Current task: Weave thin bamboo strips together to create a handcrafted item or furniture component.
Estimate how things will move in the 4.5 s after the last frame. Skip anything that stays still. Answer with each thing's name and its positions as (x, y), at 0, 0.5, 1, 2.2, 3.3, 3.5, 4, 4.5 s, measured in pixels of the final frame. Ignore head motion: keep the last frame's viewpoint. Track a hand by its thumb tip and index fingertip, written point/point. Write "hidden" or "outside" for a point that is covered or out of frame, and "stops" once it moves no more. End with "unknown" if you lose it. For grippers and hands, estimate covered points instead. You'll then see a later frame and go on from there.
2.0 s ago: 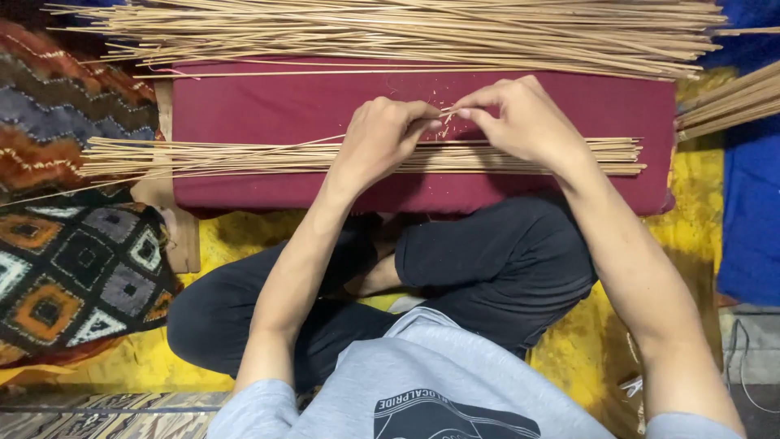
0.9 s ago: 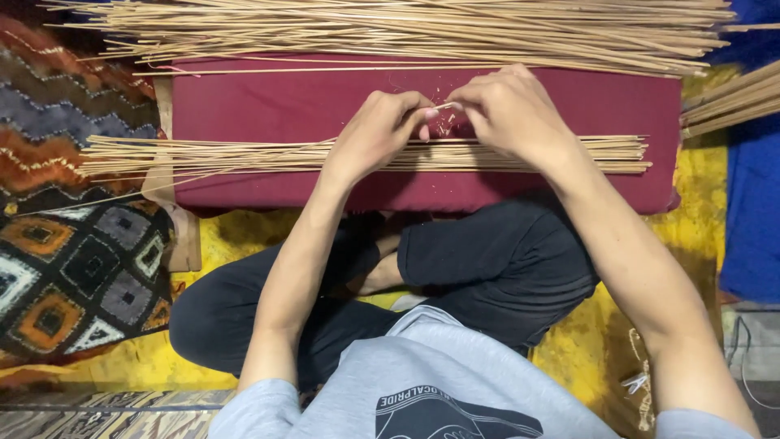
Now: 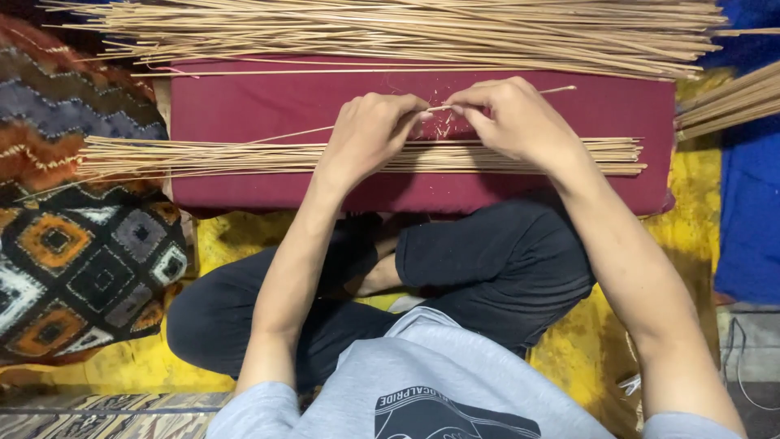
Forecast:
thin bamboo strip: (299, 133) (345, 112) (347, 109) (463, 119) (472, 114) (466, 110) (475, 107) (475, 104)
left hand: (429, 116)/(428, 109) (403, 112)/(406, 120) (422, 112)/(421, 122) (426, 119)/(431, 123) (423, 117)/(429, 129) (426, 114)/(427, 112) stops
right hand: (462, 109)/(446, 103) (474, 112)/(459, 113) (461, 114)/(443, 114) (456, 122)/(449, 133) (452, 118)/(443, 131) (458, 111)/(446, 110) stops

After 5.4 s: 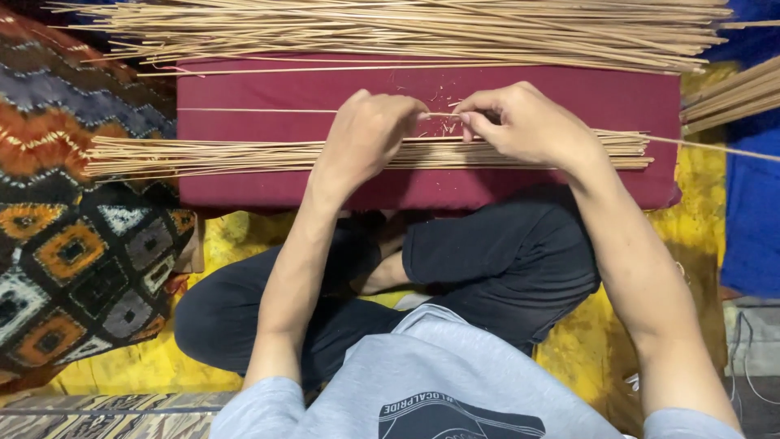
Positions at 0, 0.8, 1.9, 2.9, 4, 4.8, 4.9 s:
thin bamboo strip: (487, 118) (527, 132) (595, 165) (634, 223) (583, 150) (501, 128) (476, 126)
left hand: (413, 115)/(426, 117) (421, 127)/(429, 130) (419, 126)/(423, 130) (404, 133)/(411, 136) (308, 86)/(336, 84) (396, 121)/(415, 118) (402, 121)/(418, 121)
right hand: (467, 122)/(457, 132) (461, 127)/(452, 138) (461, 128)/(454, 145) (431, 136)/(424, 151) (445, 120)/(431, 128) (432, 120)/(434, 142) (439, 126)/(439, 148)

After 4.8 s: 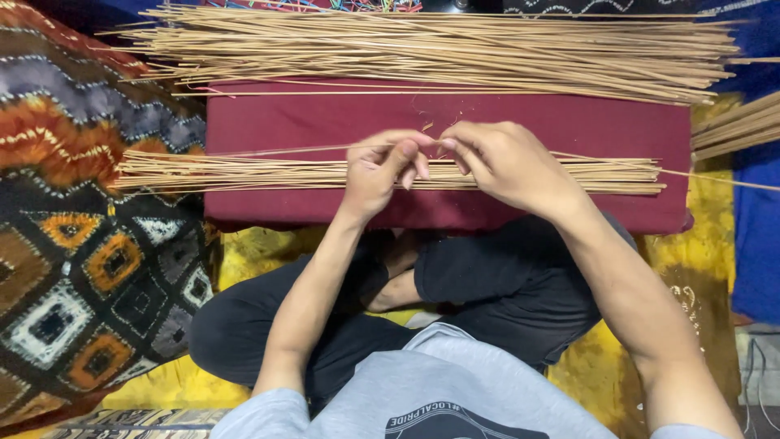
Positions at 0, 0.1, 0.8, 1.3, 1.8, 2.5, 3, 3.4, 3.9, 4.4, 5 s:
thin bamboo strip: (512, 149) (489, 146) (405, 123) (400, 134) (361, 127) (322, 132) (304, 145) (276, 134) (260, 144) (263, 120) (275, 138)
left hand: (413, 140)/(429, 138) (418, 140)/(433, 140) (393, 115)/(408, 109) (422, 131)/(433, 123) (411, 120)/(424, 111) (421, 124)/(434, 116) (443, 136)/(453, 129) (423, 123)/(436, 113) (432, 128)/(445, 118) (417, 119)/(430, 118) (418, 122)/(435, 120)
right hand: (447, 140)/(448, 160) (453, 146)/(452, 166) (465, 130)/(450, 138) (466, 129)/(451, 140) (471, 127)/(459, 138) (479, 127)/(472, 140) (467, 134)/(460, 149) (485, 122)/(481, 140) (489, 123)/(480, 134) (474, 142)/(463, 121) (489, 128)/(482, 121)

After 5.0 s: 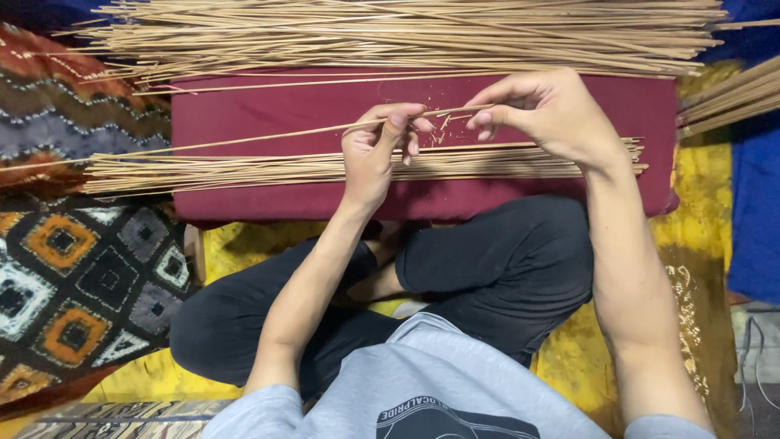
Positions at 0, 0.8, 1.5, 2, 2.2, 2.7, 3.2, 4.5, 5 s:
thin bamboo strip: (250, 139) (244, 138) (247, 144) (244, 149) (244, 153) (255, 164) (257, 131) (368, 145) hidden
left hand: (400, 114)/(419, 110) (409, 110)/(422, 98) (409, 112)/(420, 100) (417, 116)/(428, 105) (419, 119)/(431, 109) (429, 128)/(442, 118) (433, 152)/(439, 164) (345, 146)/(356, 152) (355, 112)/(361, 103)
right hand: (477, 116)/(470, 109) (465, 109)/(457, 110) (460, 116)/(458, 118) (481, 78)/(470, 69) (457, 117)/(447, 112) (476, 94)/(471, 104) (473, 126)/(454, 123) (501, 146)/(493, 150) (499, 84)/(489, 84)

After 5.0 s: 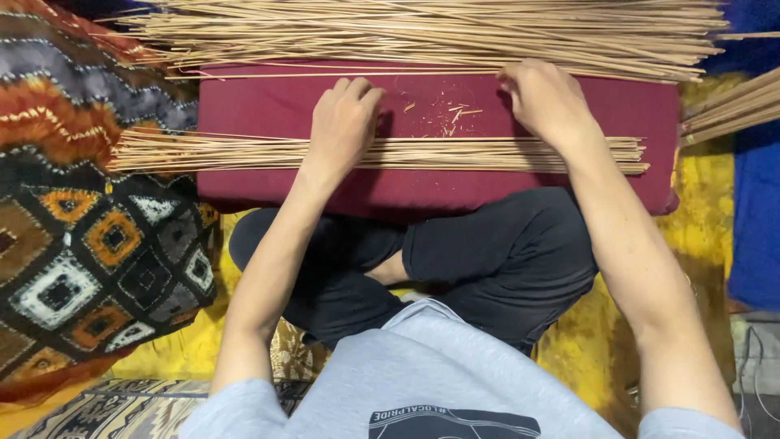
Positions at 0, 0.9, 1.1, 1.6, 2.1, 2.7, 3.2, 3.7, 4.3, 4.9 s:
thin bamboo strip: (427, 73) (442, 76) (438, 68) (411, 76) (327, 105) (279, 108) (257, 109) (255, 122) (283, 133) (333, 128)
left hand: (372, 105)/(378, 97) (389, 85)/(385, 89) (383, 76)/(381, 80) (448, 106)/(455, 84) (418, 115)/(424, 116) (450, 120)/(455, 121) (425, 116)/(427, 118) (439, 133)/(437, 130) (427, 139)/(425, 138) (421, 139)/(433, 136)
right hand: (511, 83)/(501, 83) (488, 93)/(507, 87) (496, 84)/(503, 85) (491, 96)/(481, 87) (483, 119)/(473, 115) (477, 121)/(466, 122) (528, 82)/(518, 93) (467, 136)/(467, 128) (478, 137)/(467, 142) (472, 140)/(469, 150)

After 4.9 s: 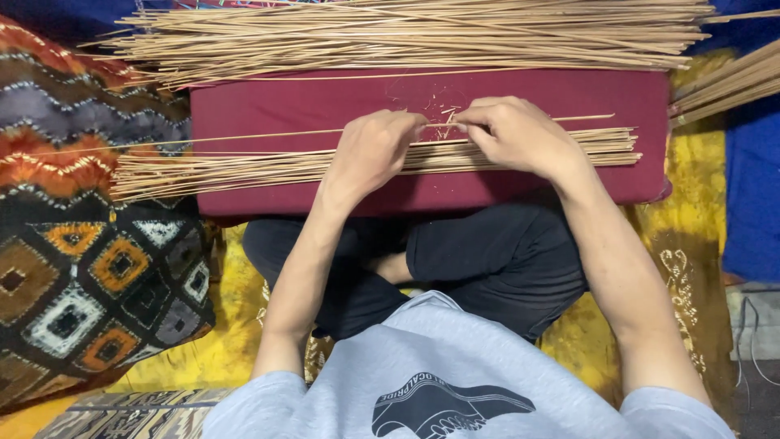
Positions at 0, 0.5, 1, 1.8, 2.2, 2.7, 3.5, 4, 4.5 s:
thin bamboo strip: (317, 132) (375, 121) (472, 128) (473, 128) (472, 131) (492, 138) (526, 138) (533, 148) (550, 143)
left hand: (414, 130)/(426, 126) (391, 126)/(404, 126) (427, 139)/(432, 139) (395, 128)/(411, 132) (415, 134)/(431, 137) (407, 139)/(422, 144) (400, 147)/(412, 158) (416, 146)/(422, 152) (406, 140)/(411, 147)
right hand: (466, 127)/(464, 138) (476, 123)/(468, 128) (455, 133)/(456, 142) (468, 126)/(452, 129) (459, 134)/(444, 136) (469, 142)/(453, 144) (469, 143)/(470, 158) (457, 147)/(435, 148) (458, 139)/(439, 141)

